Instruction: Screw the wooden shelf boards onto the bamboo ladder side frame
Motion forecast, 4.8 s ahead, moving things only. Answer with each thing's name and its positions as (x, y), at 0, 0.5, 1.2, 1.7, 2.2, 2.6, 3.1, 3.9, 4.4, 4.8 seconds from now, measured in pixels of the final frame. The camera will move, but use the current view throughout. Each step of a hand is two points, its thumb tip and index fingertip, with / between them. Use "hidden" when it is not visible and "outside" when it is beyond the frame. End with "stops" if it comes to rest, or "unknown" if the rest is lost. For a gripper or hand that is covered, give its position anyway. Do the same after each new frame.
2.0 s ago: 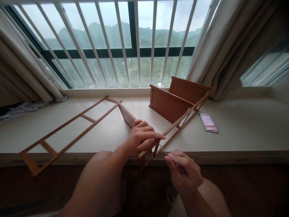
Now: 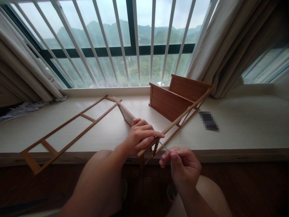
right hand: (172, 155)/(173, 157) (167, 158)/(167, 156) (164, 161)/(163, 160) (166, 158)/(168, 158) (167, 154)/(170, 160) (168, 152)/(169, 163) (169, 151)/(171, 162) (171, 150)/(173, 161) (171, 149)/(171, 166) (170, 149)/(175, 166)

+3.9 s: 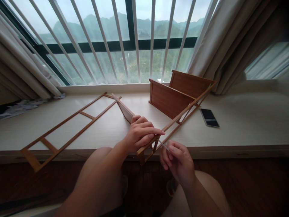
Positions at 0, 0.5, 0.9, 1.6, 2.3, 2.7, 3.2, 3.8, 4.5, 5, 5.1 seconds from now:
right hand: (171, 147)/(173, 159) (171, 147)/(171, 163) (171, 147)/(175, 163) (171, 148)/(177, 165) (166, 151)/(168, 170) (166, 152)/(167, 171) (168, 149)/(168, 169) (171, 147)/(173, 164) (167, 153)/(167, 155) (170, 152)/(168, 158) (170, 152)/(169, 160)

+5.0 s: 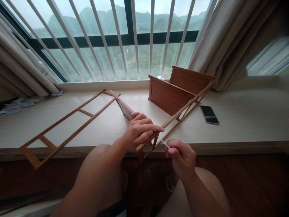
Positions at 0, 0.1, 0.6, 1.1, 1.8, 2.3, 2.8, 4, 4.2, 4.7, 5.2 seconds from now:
right hand: (169, 149)/(167, 154) (169, 148)/(168, 156) (168, 145)/(165, 163) (166, 147)/(166, 161) (167, 147)/(166, 160) (168, 147)/(166, 160) (174, 145)/(172, 157) (165, 149)/(166, 158) (164, 149)/(166, 159) (166, 147)/(162, 153) (168, 146)/(156, 155)

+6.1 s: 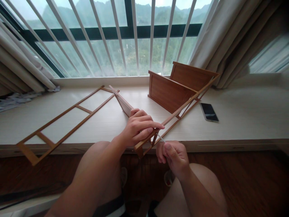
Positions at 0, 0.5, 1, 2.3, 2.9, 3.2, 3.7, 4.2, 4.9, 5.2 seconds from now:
right hand: (167, 145)/(167, 164) (169, 144)/(172, 160) (168, 144)/(173, 161) (161, 147)/(166, 163) (161, 147)/(166, 163) (163, 146)/(166, 164) (165, 143)/(168, 162) (165, 142)/(166, 152) (166, 143)/(170, 158) (166, 140)/(168, 158)

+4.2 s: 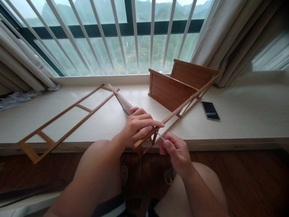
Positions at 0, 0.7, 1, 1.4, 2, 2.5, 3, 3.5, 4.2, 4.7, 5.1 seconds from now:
right hand: (165, 141)/(166, 151) (165, 141)/(169, 156) (166, 139)/(168, 157) (165, 139)/(167, 148) (169, 148)/(167, 143) (166, 151)/(169, 145) (165, 152)/(168, 146) (165, 151)/(167, 146) (165, 148)/(169, 148) (166, 148)/(170, 145) (166, 149)/(168, 148)

